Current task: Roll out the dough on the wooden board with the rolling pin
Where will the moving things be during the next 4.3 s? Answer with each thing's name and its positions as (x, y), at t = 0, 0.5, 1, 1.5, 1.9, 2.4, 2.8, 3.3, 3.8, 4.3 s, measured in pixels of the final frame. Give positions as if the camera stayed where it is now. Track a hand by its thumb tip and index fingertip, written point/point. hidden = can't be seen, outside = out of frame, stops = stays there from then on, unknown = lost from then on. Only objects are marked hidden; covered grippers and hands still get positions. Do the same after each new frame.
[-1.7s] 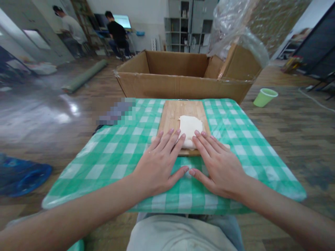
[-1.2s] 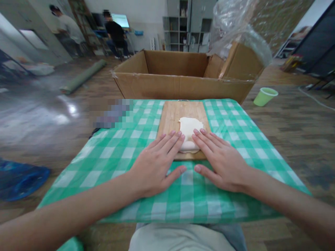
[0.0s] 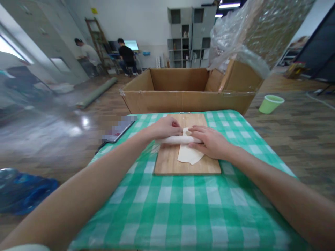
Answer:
wooden rolling pin: (182, 139) (212, 118) (218, 120) (217, 121) (225, 117) (220, 123) (195, 134) (184, 141) (189, 139) (188, 135)
flat sheet of white dough: (191, 149) (195, 147) (198, 143) (196, 144) (199, 138) (190, 139) (188, 137) stops
left hand: (183, 132)/(180, 133) (194, 133)/(192, 131) (204, 129)/(204, 130) (203, 131)/(201, 133) (203, 131)/(201, 135) (190, 133)/(188, 134) (176, 112)/(178, 118) (184, 122)/(183, 128) (184, 134)/(182, 129) (183, 128)/(184, 127)
right hand: (191, 144)/(188, 136) (209, 127)/(213, 133) (205, 127)/(210, 130) (203, 126)/(209, 130) (208, 120)/(215, 122) (208, 123)/(213, 129) (198, 140)/(202, 139) (190, 147)/(190, 141) (195, 135)/(190, 131) (194, 127)/(191, 126)

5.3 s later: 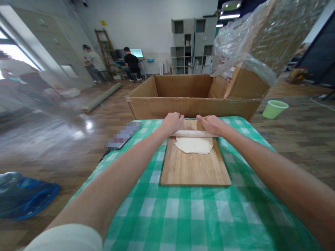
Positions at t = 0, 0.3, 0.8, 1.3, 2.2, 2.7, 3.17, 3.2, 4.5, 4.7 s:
wooden rolling pin: (193, 134) (193, 133) (194, 132) (193, 131) (193, 132) (193, 133) (194, 133) (194, 133) (196, 138) (196, 140)
left hand: (182, 115)/(181, 121) (181, 115)/(180, 121) (180, 114)/(178, 117) (180, 115)/(178, 118) (184, 127)/(186, 125) (185, 128)/(185, 126) (189, 129)/(187, 130) (189, 129)/(187, 129) (192, 141)/(189, 132) (192, 147)/(189, 134)
right hand: (196, 116)/(199, 124) (197, 114)/(200, 124) (197, 111)/(200, 120) (203, 114)/(206, 123) (203, 127)/(202, 125) (204, 127)/(203, 127) (202, 127)/(204, 128) (202, 127)/(204, 128) (203, 141)/(202, 130) (204, 147)/(202, 133)

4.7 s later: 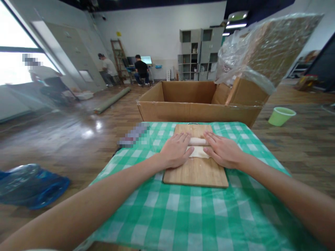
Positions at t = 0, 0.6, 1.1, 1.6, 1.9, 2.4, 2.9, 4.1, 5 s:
wooden rolling pin: (197, 142) (198, 149) (198, 152) (198, 150) (200, 150) (200, 153) (201, 156) (201, 160) (199, 159)
left hand: (193, 148)/(192, 136) (192, 165)/(192, 146) (193, 160)/(192, 153) (197, 141)/(196, 138) (196, 142)/(195, 134) (196, 146)/(194, 137) (197, 153)/(195, 142) (199, 160)/(195, 143) (196, 153)/(192, 140)
right hand: (204, 148)/(203, 136) (207, 163)/(205, 146) (209, 165)/(206, 152) (210, 155)/(204, 149) (204, 143)/(200, 139) (207, 147)/(206, 140) (207, 151)/(208, 141) (207, 154)/(207, 143) (206, 155)/(206, 142)

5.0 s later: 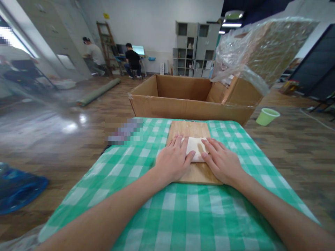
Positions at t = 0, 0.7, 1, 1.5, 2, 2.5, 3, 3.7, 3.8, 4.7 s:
wooden rolling pin: (195, 158) (195, 158) (196, 158) (193, 148) (193, 146) (194, 152) (194, 152) (192, 145) (192, 143) (193, 146)
left hand: (193, 152)/(188, 138) (194, 152)/(188, 139) (196, 153)/(191, 143) (193, 136)/(190, 132) (189, 135)/(188, 133) (195, 144)/(189, 135) (194, 143)/(189, 139) (190, 129)/(188, 129) (190, 123)/(185, 127) (191, 135)/(188, 134)
right hand: (203, 154)/(202, 141) (203, 154)/(202, 142) (202, 155)/(200, 143) (199, 140)/(199, 132) (198, 140)/(197, 137) (199, 148)/(200, 137) (198, 145)/(199, 138) (198, 136)/(194, 134) (198, 132)/(195, 131) (197, 139)/(197, 135)

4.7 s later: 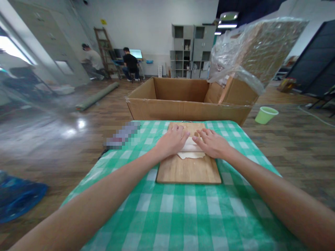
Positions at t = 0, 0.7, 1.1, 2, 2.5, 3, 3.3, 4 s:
wooden rolling pin: (191, 148) (190, 140) (190, 140) (189, 144) (190, 138) (188, 137) stops
left hand: (188, 137)/(186, 136) (185, 127)/(182, 128) (184, 126)/(182, 127) (187, 136)/(185, 134) (185, 120)/(181, 126) (183, 123)/(180, 126) (184, 121)/(181, 126) (183, 122)/(179, 124)
right hand: (195, 141)/(194, 137) (196, 122)/(197, 125) (195, 121)/(197, 128) (191, 137)/(193, 133) (194, 120)/(195, 125) (192, 132)/(192, 131) stops

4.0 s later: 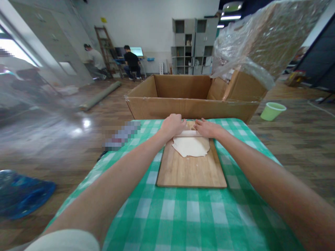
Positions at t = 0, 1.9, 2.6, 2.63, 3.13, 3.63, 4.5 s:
wooden rolling pin: (191, 133) (191, 138) (188, 134) (188, 134) (189, 137) (189, 132) (191, 140)
left hand: (184, 120)/(180, 122) (186, 133)/(184, 132) (186, 126)/(188, 122) (186, 126)/(188, 122) (185, 132)/(185, 129) (185, 126)/(185, 123) unknown

